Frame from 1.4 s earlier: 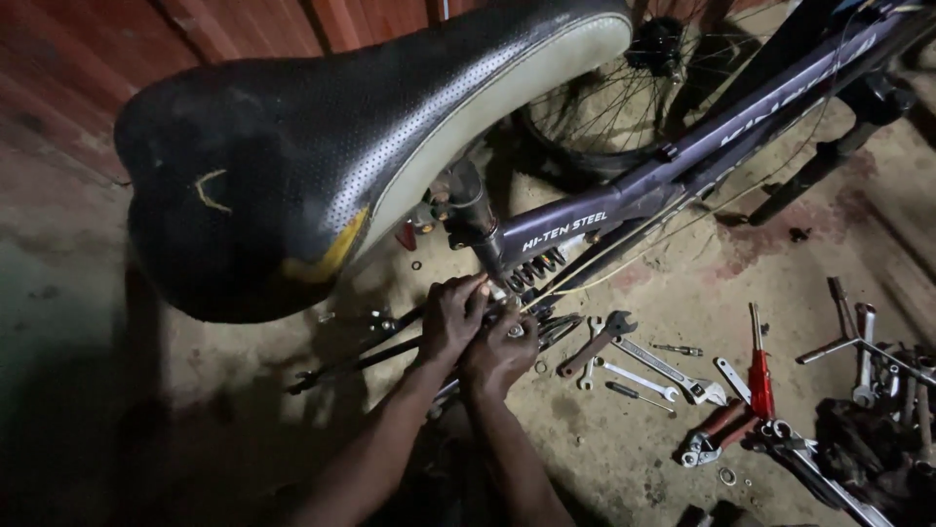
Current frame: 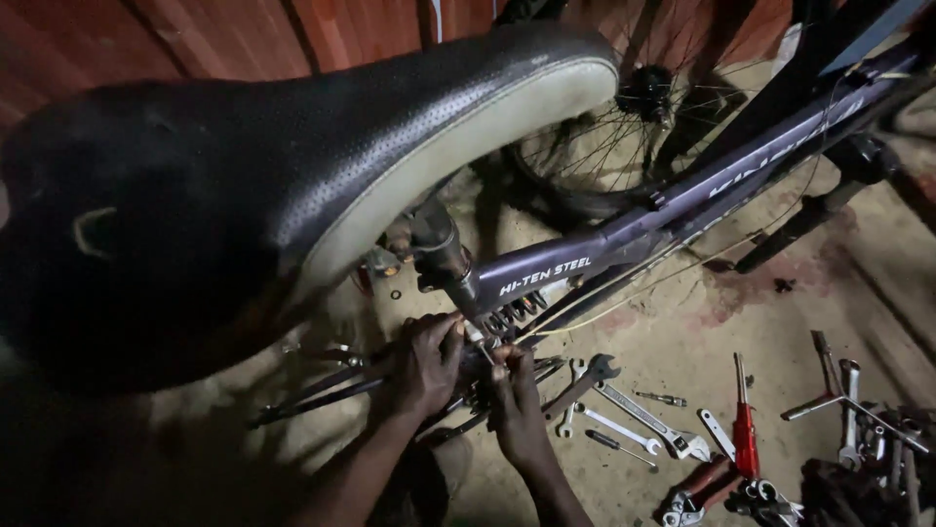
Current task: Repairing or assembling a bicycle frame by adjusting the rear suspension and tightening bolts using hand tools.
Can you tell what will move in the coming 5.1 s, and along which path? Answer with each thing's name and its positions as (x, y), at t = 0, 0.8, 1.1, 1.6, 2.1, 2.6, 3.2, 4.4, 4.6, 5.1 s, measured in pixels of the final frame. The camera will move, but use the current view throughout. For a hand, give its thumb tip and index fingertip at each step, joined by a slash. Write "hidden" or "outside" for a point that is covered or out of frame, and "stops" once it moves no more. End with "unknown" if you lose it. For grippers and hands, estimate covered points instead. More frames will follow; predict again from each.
folding hex key multi-tool: (494, 362) (487, 370) (484, 362) (489, 375) (491, 392) (491, 379) (504, 373) (487, 391) stops
right hand: (495, 371)/(493, 354) (487, 366)/(473, 382) (491, 363)/(472, 383) (495, 376)/(482, 394) (509, 394)/(488, 390) (504, 384)/(503, 375) (551, 361)/(549, 356) (486, 423)/(482, 398) (498, 396)/(471, 382) (464, 385)/(452, 411)

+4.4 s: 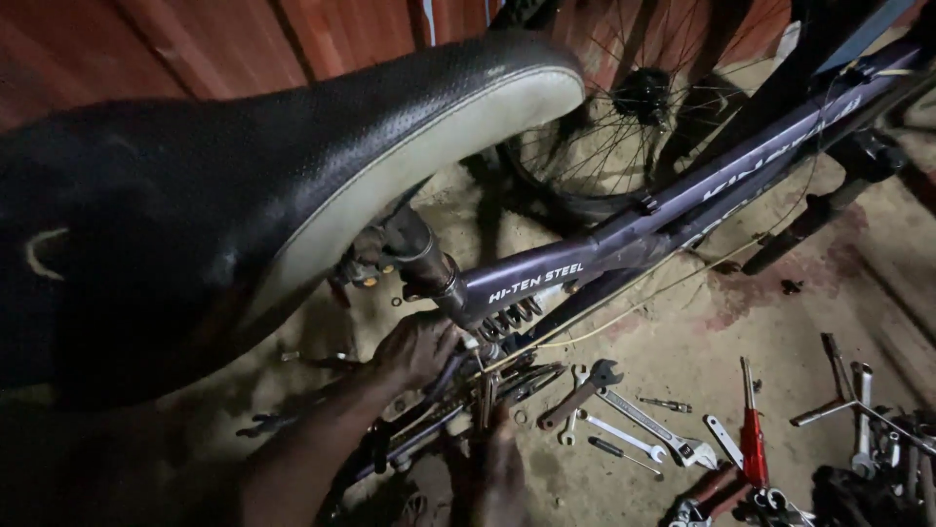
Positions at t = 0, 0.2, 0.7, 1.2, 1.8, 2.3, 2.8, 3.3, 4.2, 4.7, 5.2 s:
folding hex key multi-tool: (487, 398) (485, 399) (482, 394) (497, 387) (508, 388) (512, 384) (500, 370) (478, 382) (488, 400) (502, 384) (494, 381)
left hand: (452, 334)/(457, 322) (445, 333)/(457, 323) (453, 330)/(453, 326) (456, 330)/(457, 325) (453, 332)/(453, 326) (458, 382)/(447, 328) (461, 381)/(465, 323) (436, 355)/(455, 326) (456, 380)/(465, 317) (464, 377)/(459, 321) (454, 379)/(459, 316)
right hand: (485, 431)/(483, 405) (497, 403)/(469, 389) (463, 392)/(451, 419) (494, 408)/(510, 386) (536, 390)/(539, 383) (548, 361)/(544, 365) (537, 349)/(521, 355) (422, 461)/(428, 434) (511, 391)/(476, 415) (494, 395)/(512, 376) (492, 396)/(496, 396)

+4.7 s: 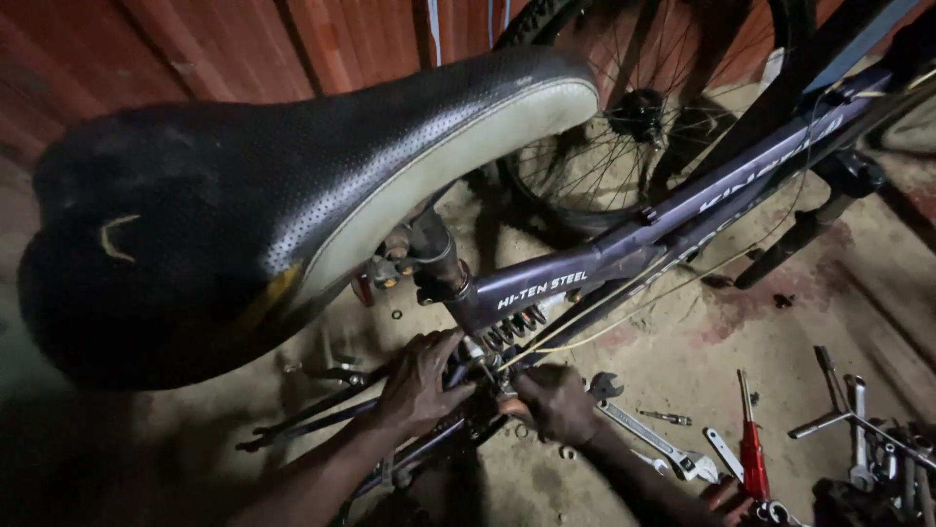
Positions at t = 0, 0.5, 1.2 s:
right hand: (498, 403)/(515, 385) (496, 405)/(499, 405) (496, 378)/(486, 405)

